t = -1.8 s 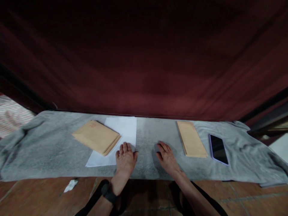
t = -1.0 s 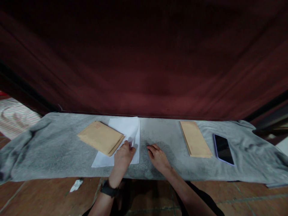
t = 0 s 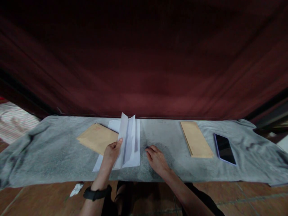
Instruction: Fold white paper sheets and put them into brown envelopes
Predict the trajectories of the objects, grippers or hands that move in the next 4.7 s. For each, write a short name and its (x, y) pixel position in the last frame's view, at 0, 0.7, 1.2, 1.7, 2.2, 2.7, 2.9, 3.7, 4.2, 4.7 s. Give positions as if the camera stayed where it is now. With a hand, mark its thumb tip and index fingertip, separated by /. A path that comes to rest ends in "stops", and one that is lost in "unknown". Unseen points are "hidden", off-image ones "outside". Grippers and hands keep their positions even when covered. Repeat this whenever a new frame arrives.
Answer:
white paper sheet: (126, 140) (162, 145) (164, 146) (163, 143) stops
left hand: (124, 139)/(119, 151) (179, 159)/(176, 162) (152, 144)/(151, 140) (149, 142)/(150, 136) (149, 146)/(151, 141) (148, 145)/(150, 139) (148, 145)/(151, 140) (163, 149)/(157, 139) (159, 153)/(154, 141) (159, 159)/(156, 147)
right hand: (148, 153)/(144, 153) (173, 144)/(171, 143) (175, 143)/(171, 141) (174, 142)/(173, 139) (172, 143)/(170, 134) (161, 154)/(161, 144) (162, 153)/(161, 143) (165, 149)/(164, 140) (172, 150)/(174, 139) (171, 157)/(171, 145)

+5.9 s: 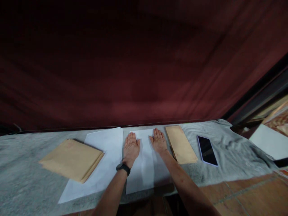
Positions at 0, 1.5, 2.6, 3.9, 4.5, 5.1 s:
left hand: (138, 140)/(135, 133) (141, 171)/(135, 157) (147, 173)/(144, 157) (143, 141)/(140, 133) (146, 184)/(147, 168) (134, 192)/(140, 177)
right hand: (151, 137)/(154, 129) (158, 171)/(159, 157) (161, 166)/(161, 153) (152, 136)/(156, 130) (160, 174)/(158, 162) (164, 189)/(162, 173)

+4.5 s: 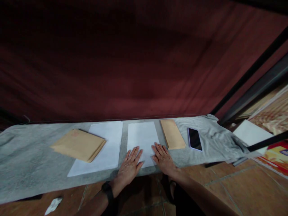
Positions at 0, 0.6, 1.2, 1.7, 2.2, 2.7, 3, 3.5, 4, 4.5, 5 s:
white paper sheet: (143, 143) (144, 144) (145, 150) (144, 147) (143, 141) stops
left hand: (142, 164)/(143, 153) (132, 170)/(137, 159) (130, 168)/(132, 162) (130, 154)/(131, 155) (130, 141)/(129, 147) (129, 143)/(128, 146) (129, 140)/(128, 143) (130, 139)/(127, 141) (130, 139)/(128, 141) (130, 138)/(127, 140) (128, 139)/(127, 139)
right hand: (154, 158)/(152, 148) (157, 168)/(155, 156) (161, 161)/(159, 163) (160, 152)/(158, 153) (157, 139)/(157, 144) (157, 139)/(157, 142) (156, 137)/(157, 140) (155, 136)/(158, 137) (153, 135)/(155, 130) (142, 144)/(142, 136) (142, 144)/(142, 136)

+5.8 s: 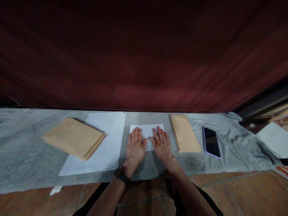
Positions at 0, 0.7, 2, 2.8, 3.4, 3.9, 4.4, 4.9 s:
left hand: (146, 140)/(140, 130) (150, 137)/(151, 126) (147, 148)/(148, 137) (144, 144)/(140, 133) (146, 135)/(145, 126) (140, 136)/(136, 128) (147, 149)/(147, 137) (143, 151)/(139, 139)
right hand: (153, 139)/(154, 130) (149, 131)/(149, 125) (149, 146)/(149, 136) (158, 142)/(160, 132) (151, 134)/(152, 127) (158, 135)/(161, 127) (150, 147)/(149, 137) (156, 148)/(159, 136)

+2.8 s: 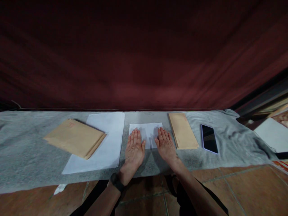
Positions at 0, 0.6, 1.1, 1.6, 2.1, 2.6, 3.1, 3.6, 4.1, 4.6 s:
white paper sheet: (147, 136) (147, 136) (147, 136) (147, 136) (147, 136) (147, 136) (160, 118) (148, 135) (149, 141) (149, 144)
left hand: (143, 142)/(139, 132) (145, 133)/(144, 125) (139, 135)/(135, 127) (145, 147)/(146, 136) (142, 149)/(138, 138) (135, 139)/(132, 131) (133, 133)/(134, 127) (138, 144)/(135, 131) (133, 147)/(131, 130) (134, 148)/(129, 133)
right hand: (156, 140)/(158, 130) (150, 133)/(150, 126) (157, 134)/(160, 126) (149, 145)/(148, 136) (155, 146)/(158, 135) (145, 153)/(147, 139) (165, 129)/(159, 121) (163, 136)/(163, 134) (166, 141)/(167, 134) (158, 143)/(154, 135)

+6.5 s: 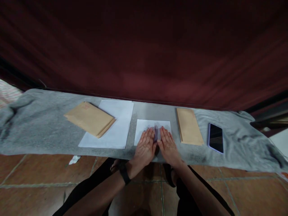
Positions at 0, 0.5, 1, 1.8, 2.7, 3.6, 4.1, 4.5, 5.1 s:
left hand: (153, 143)/(153, 131) (153, 151)/(149, 136) (148, 144)/(143, 131) (151, 131)/(151, 122) (149, 131)/(145, 122) (150, 139)/(154, 128) (151, 139)/(152, 129) (150, 139)/(148, 129) (150, 149)/(152, 137)
right hand: (158, 142)/(161, 130) (159, 149)/(162, 135) (162, 145)/(165, 132) (154, 130)/(155, 122) (159, 131)/(164, 123) (153, 136)/(154, 128) (156, 137)/(157, 127) (159, 137)/(161, 127) (156, 150)/(157, 138)

